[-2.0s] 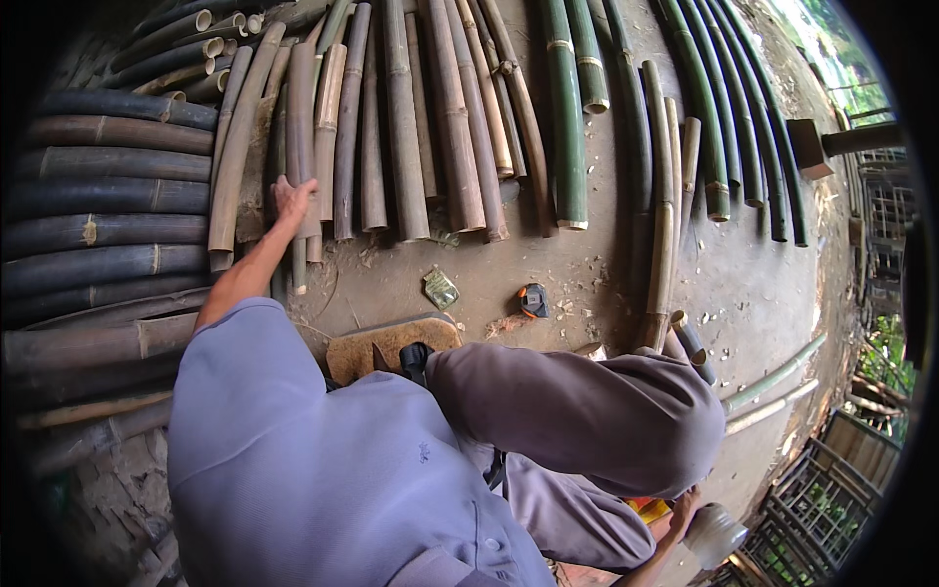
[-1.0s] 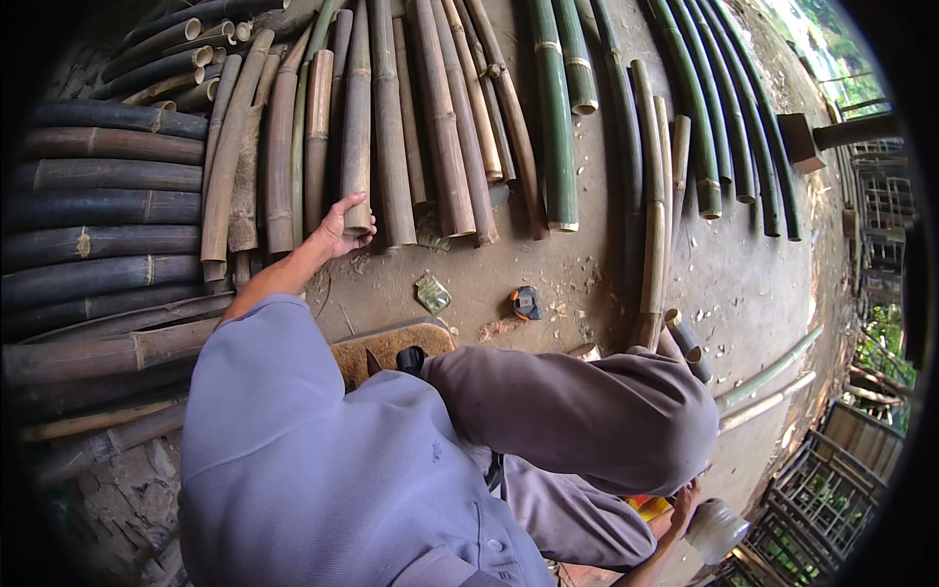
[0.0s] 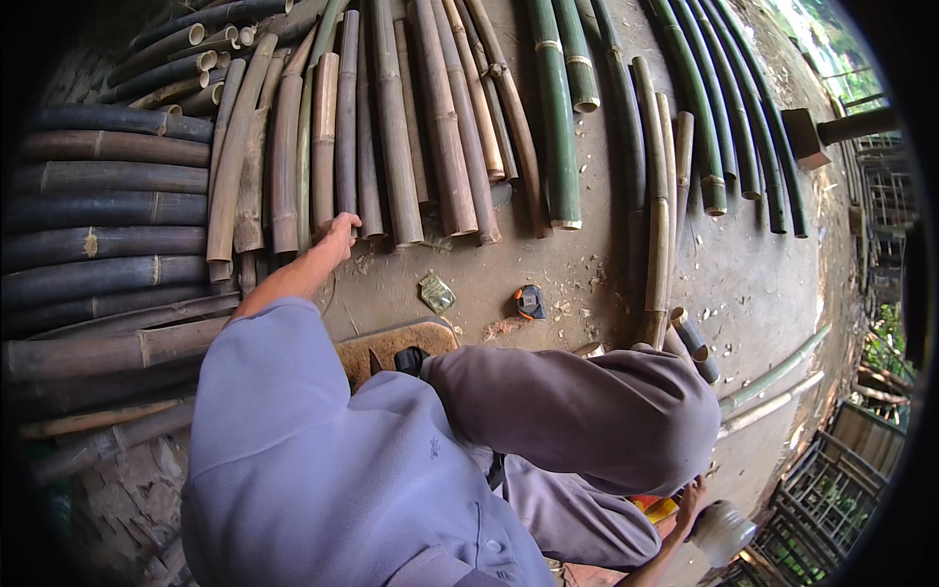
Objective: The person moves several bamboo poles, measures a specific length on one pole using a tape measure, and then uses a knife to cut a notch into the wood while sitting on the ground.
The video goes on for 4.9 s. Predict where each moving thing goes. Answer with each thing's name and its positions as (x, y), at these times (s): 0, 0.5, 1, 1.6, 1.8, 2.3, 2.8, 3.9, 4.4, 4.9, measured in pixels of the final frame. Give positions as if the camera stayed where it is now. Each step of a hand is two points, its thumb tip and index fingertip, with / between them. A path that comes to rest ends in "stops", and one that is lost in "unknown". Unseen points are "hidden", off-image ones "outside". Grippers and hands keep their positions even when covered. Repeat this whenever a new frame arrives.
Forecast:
long olive-tan bamboo pole: hidden hidden hidden (298, 171) (298, 171) (295, 169) (306, 142) (610, 151) (679, 225) (704, 205)
thin pale green bamboo pole: (305, 132) (299, 134) (300, 131) (278, 145) (269, 155) (282, 149) (299, 165) hidden hidden hidden
left hand: (359, 222)/(348, 222) (322, 221)/(300, 225) (308, 234)/(305, 225) (280, 266)/(284, 247) (281, 295)/(279, 248) (279, 276)/(270, 248) (298, 199)/(315, 206) (538, 262)/(528, 260) (668, 313)/(648, 312) (434, 193)/(432, 174)
right hand: (687, 477)/(691, 470) (690, 471)/(694, 463) (689, 480)/(692, 474) (687, 486)/(689, 481) (689, 483)/(689, 478) (692, 476)/(692, 471) (692, 467)/(694, 461) (671, 487)/(675, 481) (661, 492)/(665, 487) (663, 487)/(663, 482)

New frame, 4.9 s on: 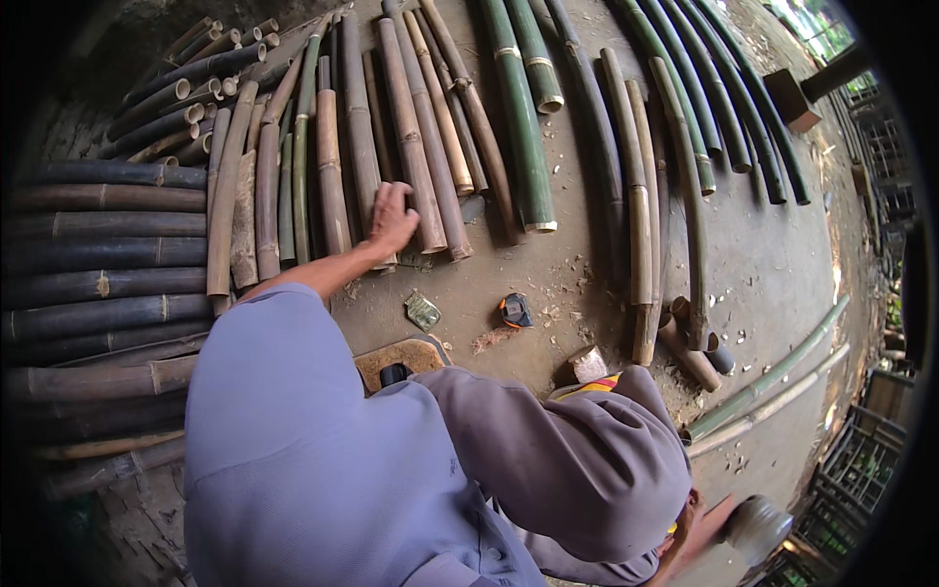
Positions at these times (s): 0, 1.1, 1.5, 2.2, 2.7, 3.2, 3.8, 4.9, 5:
brown bamboo pole with knobby end: hidden (251, 237) (254, 233) (269, 229) (276, 214) (260, 179) (623, 175) (575, 186) (575, 186)
tan bamboo tube: (226, 183) (226, 183) (226, 183) (226, 183) (226, 183) (226, 183) (226, 183) (285, 149) (280, 154)
left hand: (412, 214)/(409, 196) (262, 316)/(248, 315) (269, 327)/(257, 324) (288, 321)/(282, 318) (299, 267)/(309, 276) (308, 267)/(314, 271) (592, 304)/(583, 306) (295, 262)/(297, 249) (292, 271)/(295, 257)
right hand: (686, 492)/(687, 486) (718, 479)/(728, 473) (713, 485)/(722, 479) (704, 493)/(712, 488) (708, 483)/(714, 477) (707, 480)/(713, 473) (702, 500)/(708, 493) (702, 489)/(707, 484) (702, 490)/(708, 484)

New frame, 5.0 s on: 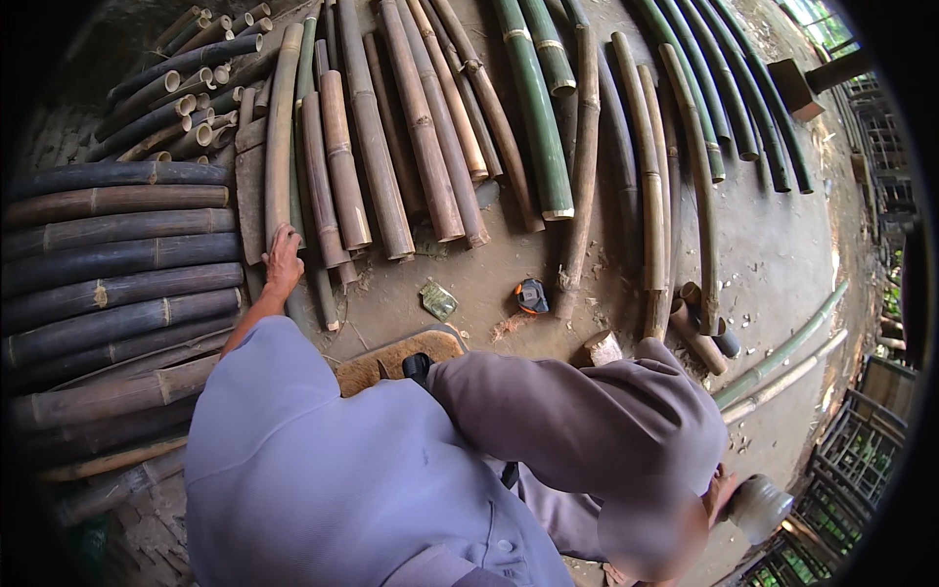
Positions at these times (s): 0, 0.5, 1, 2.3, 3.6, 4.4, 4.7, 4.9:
long olive-tan bamboo pole: (704, 179) (704, 179) (704, 179) (704, 179) (684, 285) (733, 304) (703, 308) (704, 333)
machete with grey handle: hidden (699, 430) (699, 430) (648, 431) (748, 581) (660, 457) (650, 428) (662, 434)
tan bamboo tube: (279, 139) (296, 123) (296, 123) (296, 123) hidden hidden hidden hidden
left hand: (296, 261)/(298, 246) (385, 210)/(389, 194) (655, 312)/(671, 300) (630, 325)/(648, 331) (704, 289)/(699, 288) (740, 371)/(746, 341) (754, 357)/(757, 329) (755, 391)/(765, 365)
right hand: (708, 470)/(713, 463) (698, 483)/(701, 477) (674, 507)/(683, 499) (571, 435)/(582, 438) outside (607, 478)/(616, 482) (609, 453)/(619, 461) (624, 453)/(632, 467)

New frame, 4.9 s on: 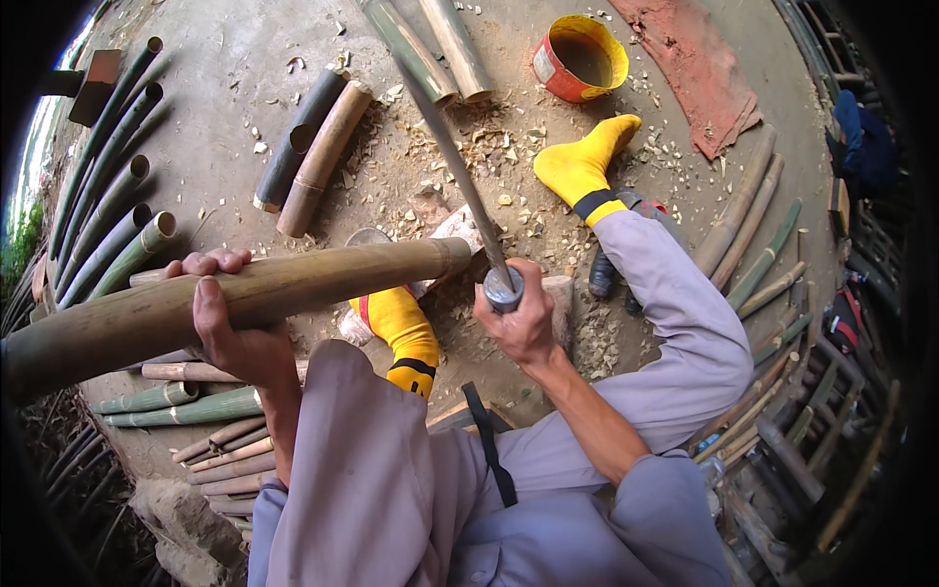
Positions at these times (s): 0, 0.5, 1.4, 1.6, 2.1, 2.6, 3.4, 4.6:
long olive-tan bamboo pole: (249, 293) (253, 330) (249, 349) (240, 336) (249, 342) (253, 351) (256, 344) (247, 346)
machete with grey handle: (464, 183) (454, 200) (440, 229) (448, 219) (448, 215) (440, 183) (447, 214) (451, 213)
left hand: (206, 283)/(183, 254) (216, 349)/(174, 296) (233, 393)/(196, 325) (175, 341)/(157, 318) (189, 359)/(161, 322) (211, 395)/(172, 348) (189, 386)/(158, 347) (180, 363)/(157, 335)
right hand: (480, 289)/(505, 266) (471, 291)/(495, 272) (471, 298)/(485, 278) (477, 297)/(496, 271) (482, 298)/(500, 275) (470, 293)/(491, 272) (475, 294)/(491, 273) (487, 284)/(502, 264)

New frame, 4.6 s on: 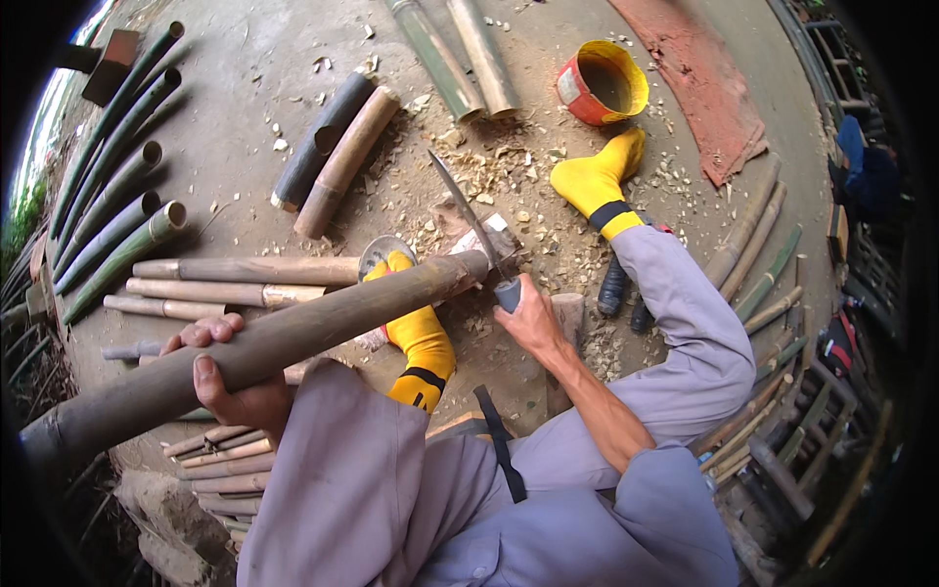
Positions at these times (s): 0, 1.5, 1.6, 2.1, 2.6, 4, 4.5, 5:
long olive-tan bamboo pole: (261, 348) (272, 346) (272, 341) (274, 347) (266, 332) (330, 278) (305, 153) (255, 298)
machete with grey handle: (474, 226) (512, 167) (461, 233) (457, 229) (468, 226) (493, 159) (544, 155) (483, 219)
left hand: (199, 364)/(172, 332) (178, 372)/(160, 341) (183, 369)/(164, 338) (192, 412)/(154, 357) (161, 356)/(148, 326) (384, 283)/(389, 271) (311, 221)/(279, 194) (236, 279)/(225, 246)
right hand: (501, 297)/(516, 278) (498, 303)/(525, 288) (494, 299)/(509, 283) (491, 304)/(504, 286) (498, 308)/(512, 286) (495, 282)/(514, 270) (508, 247)/(534, 213) (501, 316)/(523, 284)

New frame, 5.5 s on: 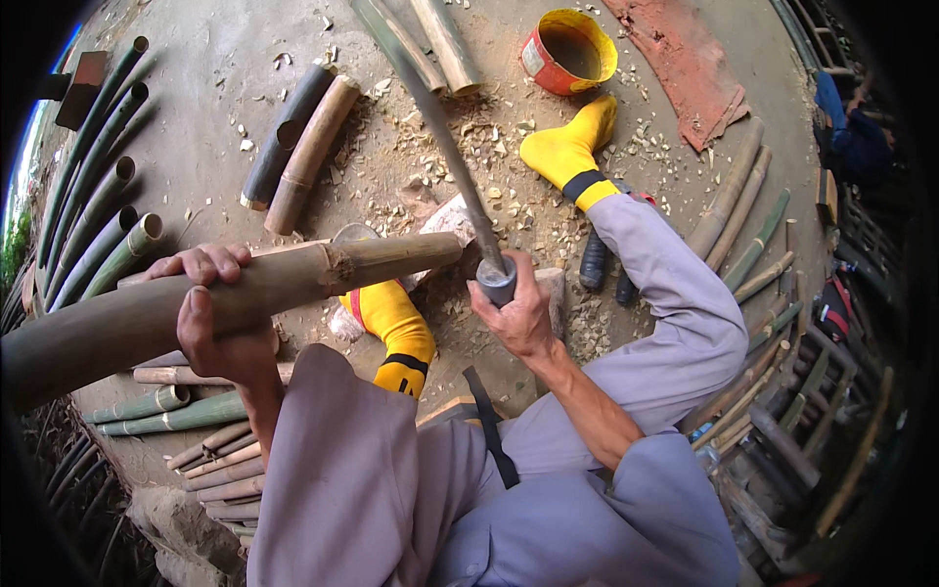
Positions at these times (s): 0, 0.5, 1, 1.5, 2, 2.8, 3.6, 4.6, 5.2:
long olive-tan bamboo pole: (242, 293) (235, 318) (241, 322) (226, 327) (233, 335) (226, 318) (231, 348) (234, 341) (238, 335)
machete with grey handle: (458, 169) (441, 225) (441, 211) (447, 214) (451, 203) (442, 208) (438, 209) (435, 209) (447, 190)
left hand: (196, 301)/(175, 257) (206, 331)/(173, 270) (183, 336)/(147, 297) (137, 334)/(121, 307) (168, 374)/(135, 330) (134, 342)/(120, 308) (164, 405)/(115, 350) (134, 383)/(110, 341) (118, 376)/(104, 343)

